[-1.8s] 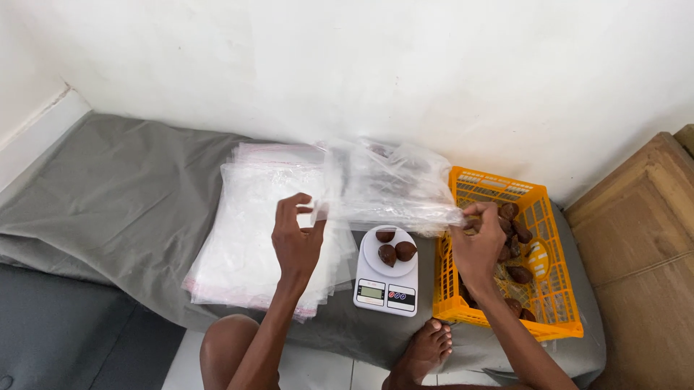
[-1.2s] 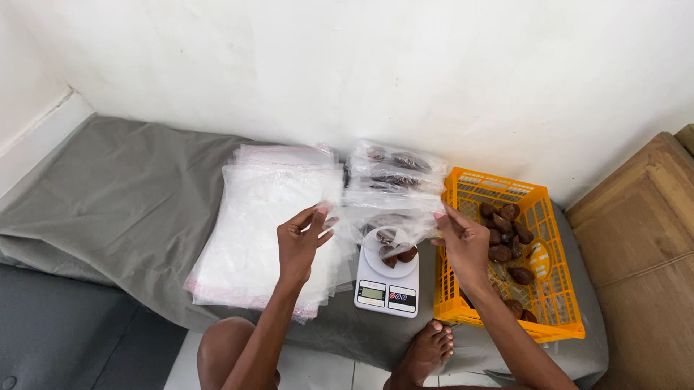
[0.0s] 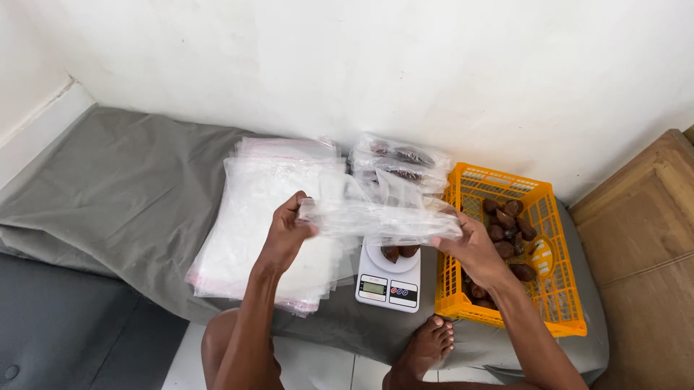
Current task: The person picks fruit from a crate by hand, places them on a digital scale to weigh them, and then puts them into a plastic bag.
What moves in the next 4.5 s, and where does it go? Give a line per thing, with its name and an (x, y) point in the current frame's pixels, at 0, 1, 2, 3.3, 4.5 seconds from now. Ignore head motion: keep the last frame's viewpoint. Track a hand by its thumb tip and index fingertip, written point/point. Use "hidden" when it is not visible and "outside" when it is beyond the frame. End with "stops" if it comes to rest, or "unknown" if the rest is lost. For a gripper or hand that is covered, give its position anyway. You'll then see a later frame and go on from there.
clear plastic bag: (380, 212) (387, 198) (392, 225) (399, 220) (387, 203)
left hand: (318, 228)/(310, 215) (319, 207)/(314, 204) (336, 220)/(342, 216) (352, 235)/(336, 232) (340, 219)/(324, 205)
right hand: (429, 241)/(428, 226) (458, 209)/(468, 214) (437, 215)/(433, 209) (454, 227)/(456, 228) (452, 210)/(457, 197)

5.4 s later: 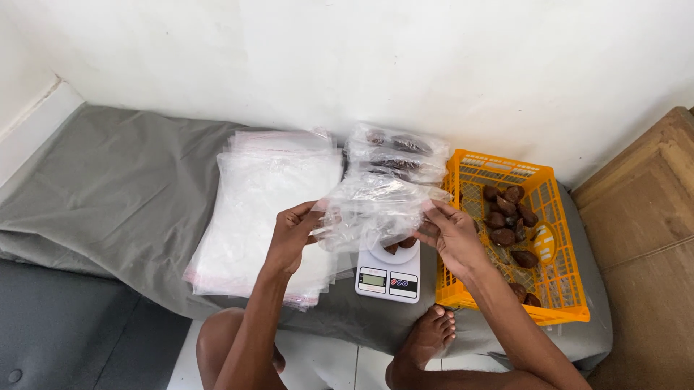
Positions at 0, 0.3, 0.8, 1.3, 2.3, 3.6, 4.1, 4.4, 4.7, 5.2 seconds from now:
clear plastic bag: (377, 210) (374, 214) (379, 227) (366, 231) (371, 206) (369, 194) (385, 198) (379, 213) (379, 222) (379, 225)
left hand: (325, 209)/(329, 203) (312, 206)/(320, 209) (301, 208)/(303, 214) (310, 209)/(300, 236) (295, 194)/(307, 181) (308, 203)/(297, 182) (332, 206)/(319, 189) (325, 205)/(328, 198) (317, 210)/(327, 206) (308, 211)/(314, 212)
right hand: (426, 208)/(423, 204) (436, 210)/(424, 208) (444, 210)/(435, 211) (427, 218)/(422, 213) (437, 213)/(449, 171) (425, 208)/(438, 190) (447, 199)/(455, 185) (431, 205)/(427, 202) (436, 214)/(425, 214) (447, 213)/(438, 216)

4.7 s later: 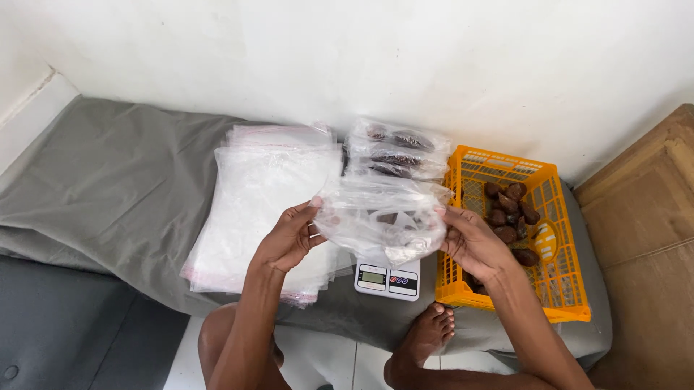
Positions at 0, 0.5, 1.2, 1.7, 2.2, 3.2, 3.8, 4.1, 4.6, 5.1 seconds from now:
clear plastic bag: (382, 220) (382, 223) (378, 215) (370, 215) (322, 203) (309, 221) (307, 223) (309, 222) (309, 230) (319, 227)
brown salak fruit: (390, 241) (390, 241) (390, 241) (390, 241) (377, 240) (356, 238) (294, 227) (293, 232) (289, 237) (289, 237)
left hand: (319, 207)/(329, 203) (309, 208)/(315, 208) (325, 223)/(320, 210) (318, 209)/(309, 196) (296, 222)/(277, 204) (287, 245)/(268, 225) (289, 248)/(271, 226) (287, 250)/(272, 224) (283, 256)/(270, 227) (287, 250)/(281, 233)
right hand: (440, 212)/(429, 212) (450, 211)/(442, 214) (414, 214)/(422, 205) (434, 202)/(420, 212) (404, 248)/(382, 238) (363, 252)/(363, 228) (291, 236)/(304, 219) (291, 236)/(296, 227) (368, 214)/(367, 210) (386, 226)/(379, 211)

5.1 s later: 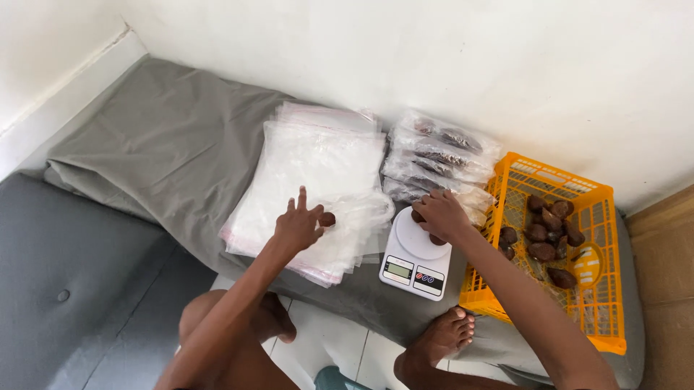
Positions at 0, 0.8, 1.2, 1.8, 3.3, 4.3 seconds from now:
brown salak fruit: (419, 214) (349, 205) (346, 216) (345, 216) (345, 216) (354, 227)
brown salak fruit: (438, 238) (438, 238) (438, 238) (438, 234) (365, 212) (374, 228)
left hand: (323, 232)/(319, 214) (321, 231)/(324, 210) (320, 231)/(323, 209) (313, 231)/(319, 205) (321, 218)/(296, 222) (334, 208)/(322, 199)
right hand: (422, 224)/(417, 208) (346, 206)/(356, 204) (351, 216)/(353, 208) (444, 237)/(441, 215) (378, 213)/(387, 194) (389, 223)/(398, 218)

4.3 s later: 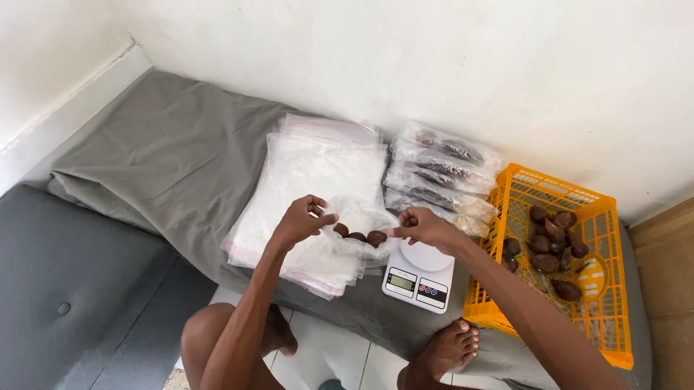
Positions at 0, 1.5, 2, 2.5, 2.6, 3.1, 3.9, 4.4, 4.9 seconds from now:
clear plastic bag: (360, 227) (357, 216) (358, 220) (359, 214) (358, 213) (365, 211) (360, 217) (358, 209) (364, 208)
brown salak fruit: (376, 238) (374, 228) (374, 235) (377, 231) (375, 228) (381, 236) (378, 241) (380, 229) (384, 224)
left hand: (337, 219)/(324, 209) (325, 189)/(322, 199) (322, 205)/(313, 200) (298, 190)/(289, 187) (299, 192)/(296, 193) (324, 188)/(308, 194) (309, 198)/(302, 196) (302, 191)/(298, 191) (320, 194)/(315, 194)
right hand: (391, 233)/(401, 228) (393, 215)/(393, 214) (399, 222)/(410, 220) (420, 212)/(423, 204) (417, 210)/(420, 207) (408, 204)/(418, 208) (415, 214)/(421, 212) (422, 207)/(421, 203) (415, 207)/(415, 206)

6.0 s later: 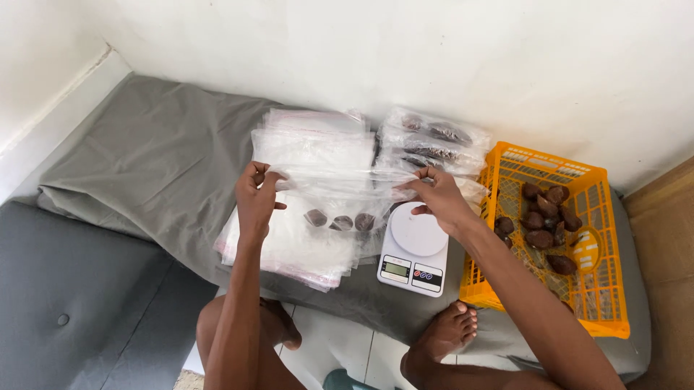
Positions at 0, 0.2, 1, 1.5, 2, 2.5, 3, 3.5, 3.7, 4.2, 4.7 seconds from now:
clear plastic bag: (340, 199) (339, 200) (338, 203) (329, 197) (339, 184) (341, 188) (345, 184) (350, 183) (340, 182) (336, 193) (340, 207)
brown salak fruit: (316, 218) (313, 215) (311, 218) (303, 227) (308, 187) (308, 186) (307, 186) (306, 189) (307, 195) (305, 234) (307, 254)
brown salak fruit: (342, 223) (338, 222) (337, 223) (328, 232) (330, 191) (331, 190) (329, 190) (329, 197) (329, 199) (333, 237) (336, 262)
brown salak fruit: (364, 222) (360, 223) (361, 224) (352, 231) (350, 193) (352, 192) (350, 191) (351, 197) (351, 199) (360, 234) (366, 263)
left hand: (278, 174)/(276, 176) (286, 175)/(275, 177) (262, 179)/(254, 181) (255, 164)/(247, 156) (270, 177)/(263, 174) (277, 175)/(269, 173) (290, 178)/(284, 179) (284, 184)/(277, 181) (266, 169)/(261, 165) (258, 139)/(246, 138) (263, 148)/(255, 141)
right hand: (403, 183)/(410, 180) (395, 193)/(404, 188) (417, 185)/(425, 185) (410, 171)/(410, 160) (411, 187)/(416, 179) (402, 190)/(403, 191) (406, 190)/(405, 180) (418, 181)/(425, 177) (413, 173)/(416, 162) (427, 126)/(427, 136) (442, 130)/(437, 130)

